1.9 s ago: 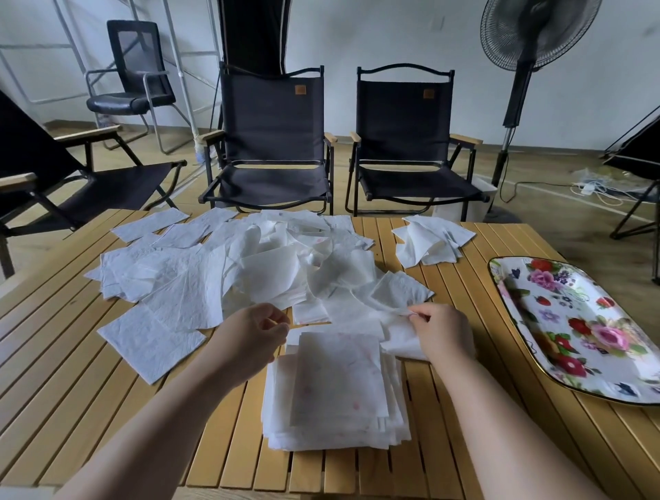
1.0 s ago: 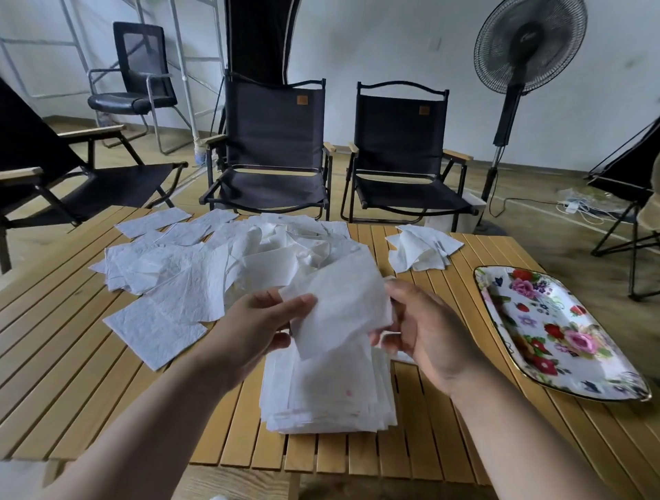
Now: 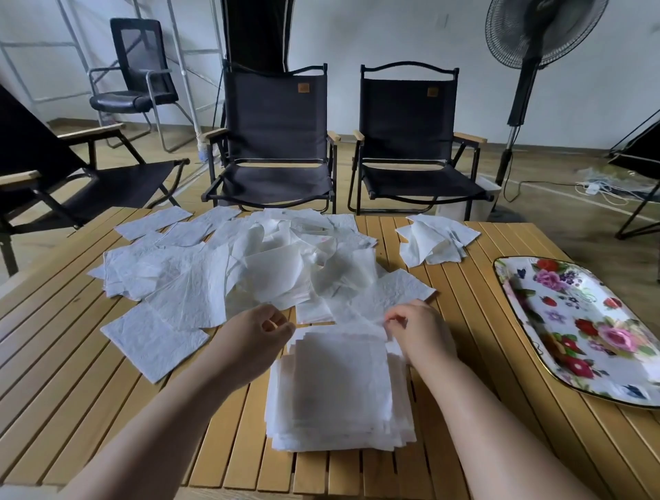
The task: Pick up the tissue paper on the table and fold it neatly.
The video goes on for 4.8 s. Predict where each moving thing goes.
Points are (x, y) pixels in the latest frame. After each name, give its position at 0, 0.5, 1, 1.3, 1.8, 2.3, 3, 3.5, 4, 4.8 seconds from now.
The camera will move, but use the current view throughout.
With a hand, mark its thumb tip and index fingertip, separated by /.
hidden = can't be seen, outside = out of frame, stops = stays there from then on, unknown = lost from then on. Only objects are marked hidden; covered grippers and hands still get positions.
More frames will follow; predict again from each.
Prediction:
white tissue: (392, 295) (371, 272) (343, 350) (344, 372) (345, 375) (345, 375) (345, 375) (345, 375) (345, 375) hidden
white tissue: hidden hidden hidden hidden (332, 331) (328, 331) (335, 308) (338, 306) (357, 306) (340, 388)
white tissue: (415, 351) (415, 351) (415, 351) (415, 351) (415, 351) (415, 351) (415, 351) (415, 351) (415, 351) (413, 335)
left hand: (291, 319)/(287, 329) (308, 288)/(308, 297) (318, 339)/(316, 349) (314, 344)/(289, 363) (282, 320)/(280, 328) (282, 337)/(278, 326) (290, 316)/(292, 318) (297, 308)/(290, 295) (315, 304)/(310, 320) (289, 318)/(282, 343)
right hand: (392, 318)/(386, 316) (409, 273)/(405, 260) (391, 356)/(397, 372) (397, 329)/(411, 360) (369, 326)/(374, 329) (376, 348)/(379, 349) (371, 307)/(375, 270) (379, 294)/(383, 293) (404, 283)/(406, 280) (425, 340)/(436, 346)

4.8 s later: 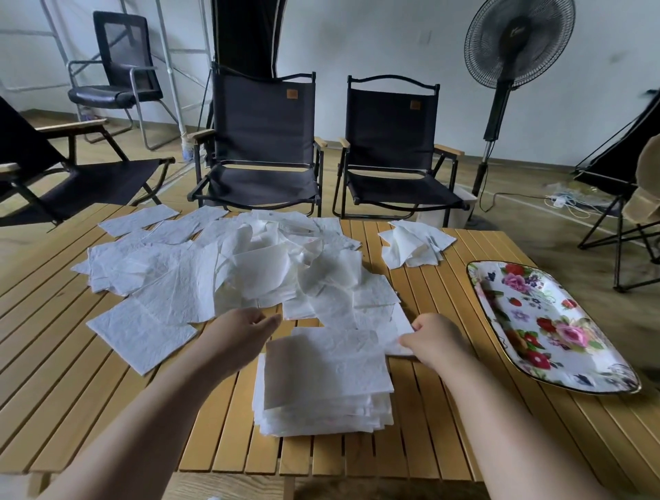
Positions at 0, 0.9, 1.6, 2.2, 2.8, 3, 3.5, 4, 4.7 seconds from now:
white tissue: (392, 330) (328, 314) (324, 376) (324, 376) (324, 376) hidden hidden hidden hidden
white tissue: (373, 292) (373, 292) (373, 292) (375, 288) (333, 310) (324, 343) (320, 366) (320, 366) hidden
white tissue: hidden hidden (344, 305) (344, 305) (344, 305) (344, 305) (344, 305) (344, 313) (352, 335)
left hand: (277, 312)/(270, 336) (308, 303)/(309, 312) (273, 304)/(268, 342) (268, 302)/(273, 321) (287, 290)/(305, 284) (289, 313)/(286, 316) (285, 308)/(286, 315) (282, 306)/(284, 299) (308, 291)/(311, 308)
right hand: (403, 335)/(413, 340) (366, 314)/(360, 307) (384, 316)/(391, 319) (392, 284)/(392, 282) (344, 271)/(356, 261) (357, 304)/(362, 287) (369, 326)/(366, 315) (373, 290)/(373, 296) (375, 262)/(370, 261)

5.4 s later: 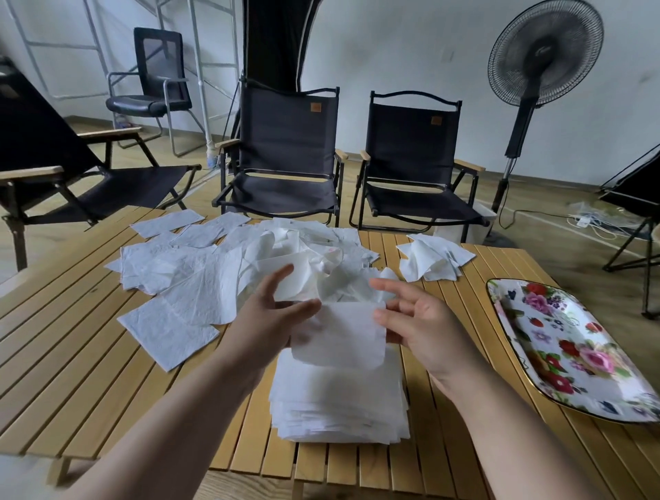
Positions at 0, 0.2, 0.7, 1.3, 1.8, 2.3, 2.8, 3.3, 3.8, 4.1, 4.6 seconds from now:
white tissue: (338, 335) (340, 325) (348, 323) (342, 378) (342, 378) (342, 378) hidden hidden hidden hidden hidden
white tissue: hidden hidden hidden (382, 299) (378, 304) (374, 299) (356, 341) (346, 378) (346, 378) hidden hidden
white tissue: hidden hidden hidden hidden hidden hidden hidden (376, 337) (379, 312) (361, 334) (345, 381)
left hand: (318, 299)/(298, 266) (316, 304)/(320, 277) (315, 297)/(318, 306) (288, 296)/(294, 305) (286, 294)/(294, 302) (314, 303)/(309, 291) (317, 329)/(307, 342) (288, 317)/(286, 341) (323, 305)/(316, 286) (348, 320)/(351, 312) (318, 339)/(307, 374)
right hand: (374, 311)/(371, 278) (369, 315)/(367, 290) (376, 303)/(377, 307) (406, 325)/(408, 310) (390, 324)/(388, 326) (402, 279)/(399, 273) (403, 335)/(399, 331) (403, 362)/(402, 352) (398, 301)/(397, 299) (386, 291)/(388, 293) (377, 345)/(388, 363)

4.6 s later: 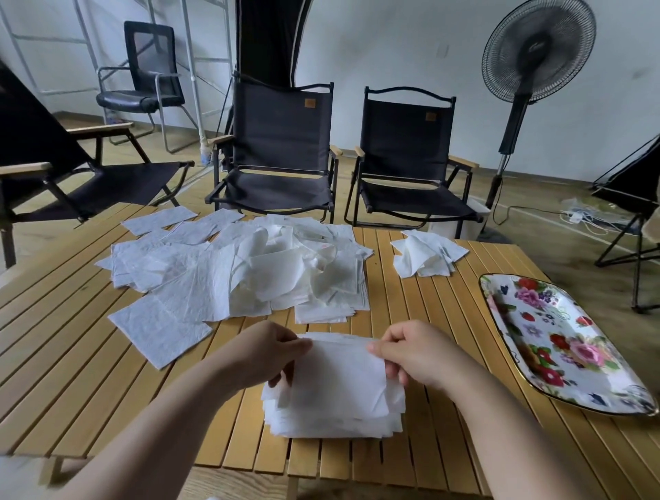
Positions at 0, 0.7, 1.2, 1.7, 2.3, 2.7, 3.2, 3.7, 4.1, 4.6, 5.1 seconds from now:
white tissue with pink marks: hidden (319, 249) (319, 241) (348, 295) (336, 355) (343, 373) (339, 380) (339, 380) (339, 380) (339, 380) hidden
white embossed tissue: (159, 329) (159, 329) (159, 329) (159, 329) (159, 329) (159, 329) (159, 329) (159, 341) (176, 339) (323, 335) (343, 379)
left hand: (311, 335)/(300, 370) (281, 292)/(290, 285) (273, 291)/(283, 284) (314, 280)/(322, 287) (322, 329)/(333, 298) (318, 340)/(325, 324) (142, 304)/(162, 290) (113, 339)/(133, 323) (135, 317)/(145, 310) (299, 327)/(298, 325) (302, 322)/(290, 343)
right hand: (369, 341)/(381, 358) (357, 288)/(362, 271) (334, 232)/(331, 235) (363, 280)/(357, 274) (361, 337)/(365, 330) (368, 349)/(370, 353) (267, 324)/(266, 310) (180, 359)/(179, 360) (209, 320)/(206, 314) (365, 298)/(362, 304) (397, 325)/(403, 339)

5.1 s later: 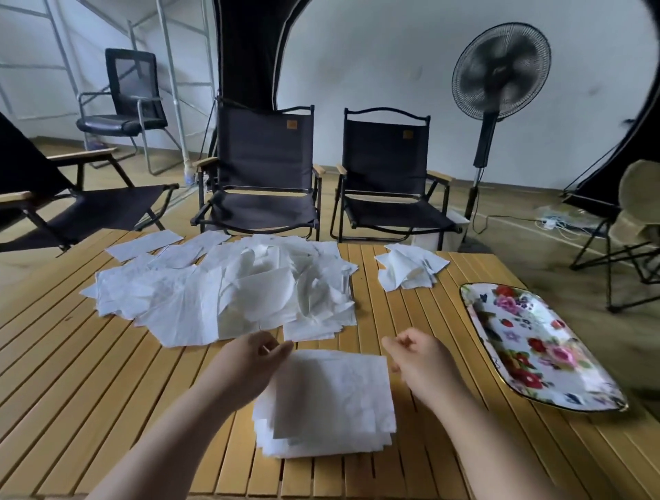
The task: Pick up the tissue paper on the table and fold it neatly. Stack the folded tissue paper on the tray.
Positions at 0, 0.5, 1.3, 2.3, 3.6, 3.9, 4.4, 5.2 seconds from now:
stack of folded white tissues: (324, 405) (324, 405) (324, 405) (324, 405) (323, 402) (322, 396) (483, 295) (496, 296)
small bunch of white tissues: (409, 267) (408, 264) (375, 301) (367, 303) (382, 302) stops
left hand: (291, 341)/(280, 362) (277, 301)/(287, 313) (284, 312)/(293, 324) (269, 309)/(280, 323) (313, 377)/(277, 389) (319, 371)/(290, 398) (471, 279)/(456, 291) (478, 283)/(453, 287)
right hand: (383, 339)/(389, 352) (389, 284)/(396, 261) (364, 335)/(355, 311) (358, 327)/(354, 321) (327, 380)/(371, 370) (329, 375)/(347, 385) (503, 278)/(499, 291) (516, 282)/(525, 289)

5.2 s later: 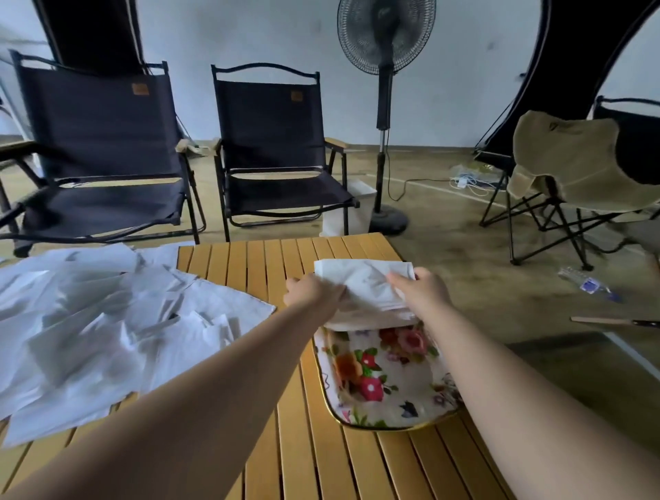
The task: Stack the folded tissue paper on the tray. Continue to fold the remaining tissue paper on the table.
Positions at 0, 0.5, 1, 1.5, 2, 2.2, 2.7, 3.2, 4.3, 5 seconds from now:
small square white tissue: hidden hidden (102, 425) outside outside outside outside stops
white tissue: hidden hidden hidden (145, 387) (145, 387) (145, 387) (100, 393) outside outside outside
left hand: (341, 282)/(318, 287) (155, 316)/(171, 299) outside/(16, 446) outside outside outside outside outside outside outside
right hand: (388, 272)/(403, 276) (217, 383)/(221, 336) (157, 402)/(152, 410) outside (165, 437)/(177, 433) (169, 422)/(181, 384) (111, 402)/(112, 409) (64, 476)/(70, 482) (149, 386)/(193, 364) outside

